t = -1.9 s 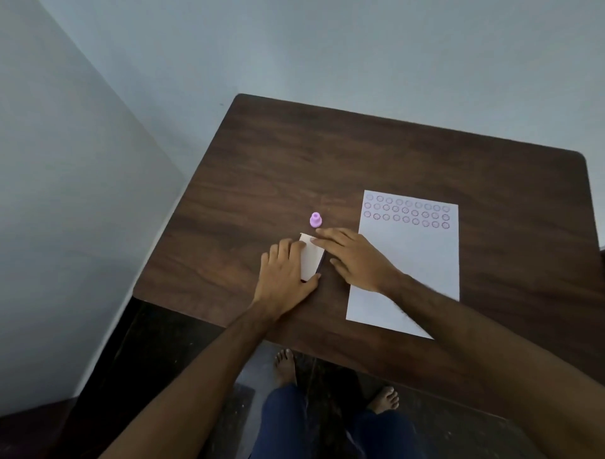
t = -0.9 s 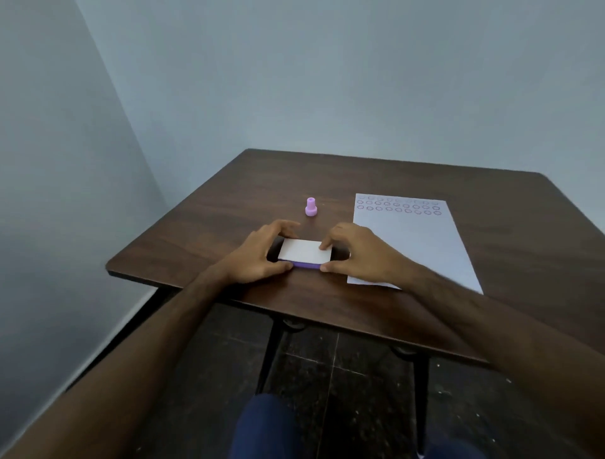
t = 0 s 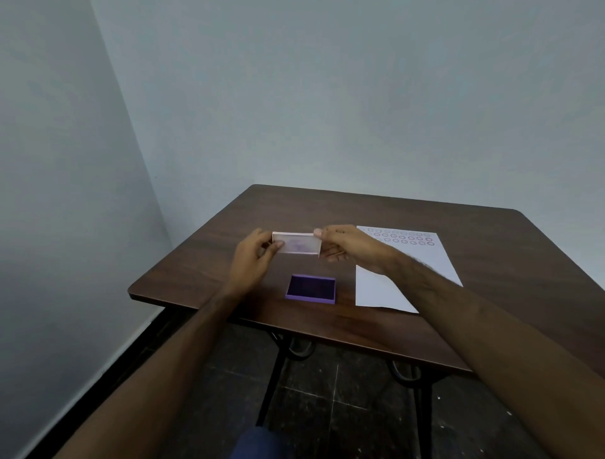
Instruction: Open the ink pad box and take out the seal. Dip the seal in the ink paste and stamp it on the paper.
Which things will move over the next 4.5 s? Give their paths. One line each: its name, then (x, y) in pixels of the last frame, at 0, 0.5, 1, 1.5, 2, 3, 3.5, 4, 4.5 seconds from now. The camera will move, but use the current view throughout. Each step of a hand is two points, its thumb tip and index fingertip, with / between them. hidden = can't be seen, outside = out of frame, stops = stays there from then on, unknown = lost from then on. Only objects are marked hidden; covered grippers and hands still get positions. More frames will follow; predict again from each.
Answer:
white ink pad lid: (297, 243) (267, 257) (278, 260) stops
small pink stamp: (317, 234) (317, 234) (317, 234) (318, 236) (316, 250) (337, 247) (333, 255) (318, 280) (318, 283)
round pink stamp cap: (317, 242) (317, 242) (317, 242) (315, 243) (309, 249) (307, 258) stops
left hand: (280, 243)/(279, 248) (255, 259)/(253, 253) (260, 244)/(257, 242) (275, 254)/(278, 247) (309, 256)/(308, 239) (310, 257)/(310, 252) (304, 271)/(304, 256) (305, 296)/(299, 273) (305, 296)/(299, 274)
right hand: (314, 233)/(312, 244) (293, 254)/(288, 254) (320, 225)/(317, 220) (320, 236)/(320, 235) (317, 256)/(314, 247) (340, 251)/(337, 244) (334, 255)/(332, 252) (324, 275)/(328, 276) (318, 281)/(320, 280)

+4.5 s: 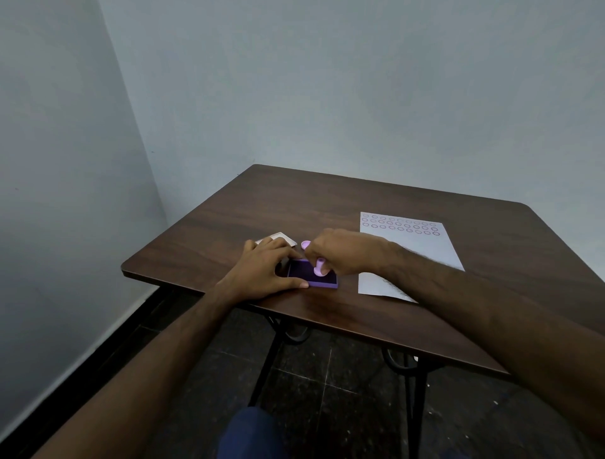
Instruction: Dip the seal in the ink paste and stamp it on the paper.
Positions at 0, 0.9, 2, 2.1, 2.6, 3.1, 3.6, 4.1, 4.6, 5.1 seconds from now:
small pink stamp: (320, 268) (319, 268) (320, 268) (321, 267) (326, 256) (419, 247) (487, 282) (495, 283) (453, 294) (435, 304)
white paper sheet with stamp marks: (409, 255) (409, 255) (409, 255) (409, 255) (409, 255) (409, 255) (445, 296) (483, 305) stops
left hand: (306, 281)/(301, 258) (306, 282)/(301, 258) (306, 282)/(302, 257) (305, 282)/(301, 258) (306, 283)/(301, 258) (357, 267)/(357, 254) (387, 275)/(389, 262) (405, 299)/(408, 293) (402, 301)/(410, 297) (401, 300)/(410, 288)
right hand: (321, 266)/(323, 265) (319, 266)/(322, 260) (319, 267)/(322, 263) (319, 268)/(320, 263) (321, 260)/(331, 256) (418, 247)/(416, 249) (485, 282)/(479, 284) (493, 294)/(482, 281) (447, 294)/(442, 288) (426, 303)/(424, 299)

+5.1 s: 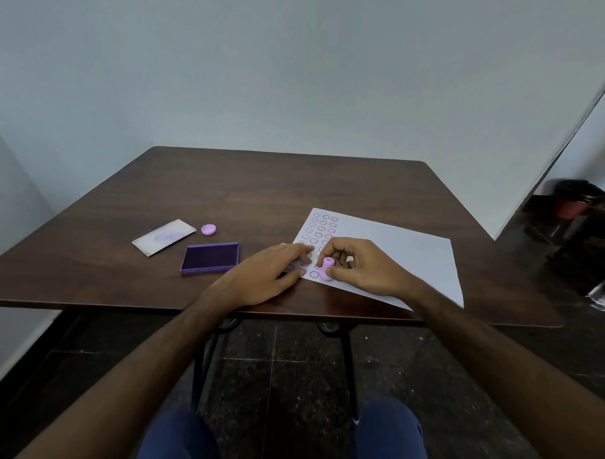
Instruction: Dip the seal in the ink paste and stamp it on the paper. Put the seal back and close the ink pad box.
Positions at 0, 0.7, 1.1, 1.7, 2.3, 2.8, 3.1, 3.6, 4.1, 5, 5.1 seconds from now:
small pink stamp: (327, 268) (326, 271) (325, 272) (325, 272) (325, 273) (326, 273) (326, 274) (336, 242) (336, 218) (267, 208) (267, 207)
round pink stamp cap: (208, 229) (208, 229) (208, 229) (208, 229) (208, 229) (208, 229) (208, 229) (208, 229) (211, 225) (216, 218) (226, 216)
left hand: (302, 269)/(311, 256) (301, 269)/(311, 261) (301, 268)/(311, 252) (302, 268)/(312, 247) (301, 269)/(312, 250) (302, 269)/(312, 247) (301, 269)/(312, 248) (302, 270)/(314, 252) (247, 231)/(255, 216) (219, 216)/(215, 215) (228, 217)/(226, 211)
right hand: (322, 268)/(320, 265) (322, 270)/(319, 269) (330, 272)/(326, 274) (331, 276)/(320, 273) (335, 274)/(322, 277) (335, 276)/(323, 277) (335, 276)/(323, 278) (336, 247)/(332, 243) (340, 217)/(331, 220) (271, 204)/(257, 211) (270, 205)/(258, 212)

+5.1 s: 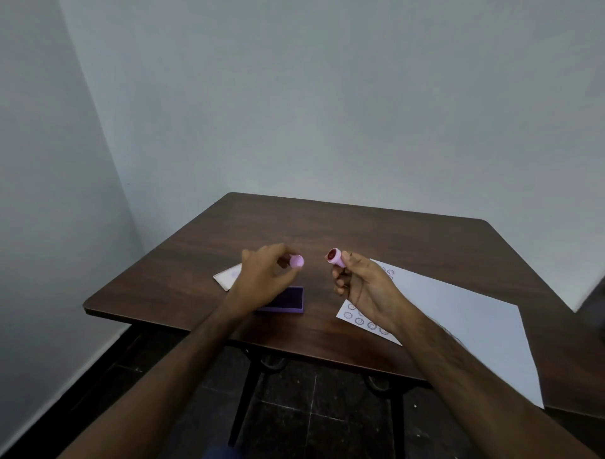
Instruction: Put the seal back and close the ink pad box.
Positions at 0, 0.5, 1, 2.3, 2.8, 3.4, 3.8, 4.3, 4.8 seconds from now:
white ink pad lid: (230, 276) (230, 276) (230, 276) (230, 276) (239, 273) (254, 254) (287, 258) (281, 263) (280, 274)
small pink stamp: (337, 257) (336, 266) (330, 268) (279, 258) stops
round pink stamp cap: (296, 261) (318, 271) (320, 269) (279, 264) stops
left hand: (300, 263)/(298, 258) (320, 280)/(320, 260) (322, 279)/(320, 255) (236, 284)/(216, 262) (234, 288)/(218, 265) (238, 279)/(232, 239) (270, 278)/(271, 242) (251, 270)/(256, 248) (251, 276)/(256, 264)
right hand: (340, 256)/(327, 261) (336, 269)/(333, 262) (326, 268)/(327, 264) (279, 261)/(281, 253) (257, 253)/(249, 244) (285, 244)/(274, 242) (313, 251)/(308, 250) (309, 264)/(305, 261) (307, 272)/(301, 273)

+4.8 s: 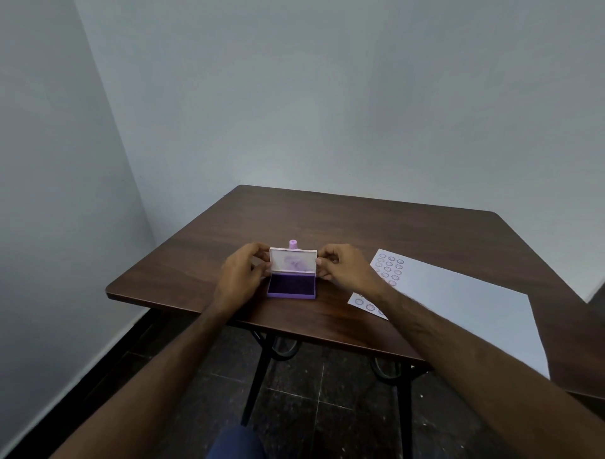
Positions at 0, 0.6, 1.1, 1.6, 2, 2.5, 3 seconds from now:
white ink pad lid: (293, 261) (290, 272) (291, 285) (290, 282) (301, 284) stops
white paper sheet with stamp marks: (449, 306) (449, 306) (449, 306) (449, 306) (449, 306) (434, 303) (396, 281)
left hand: (265, 263)/(270, 252) (265, 273)/(268, 270) (278, 294)/(275, 283) (276, 292)/(274, 279) (310, 286)/(311, 276) (441, 336)/(425, 313) (390, 287)/(371, 260)
right hand: (319, 260)/(314, 261) (317, 277)/(311, 272) (309, 295)/(311, 281) (306, 292)/(309, 280) (360, 266)/(354, 250) (445, 306)/(435, 287) (410, 294)/(409, 272)

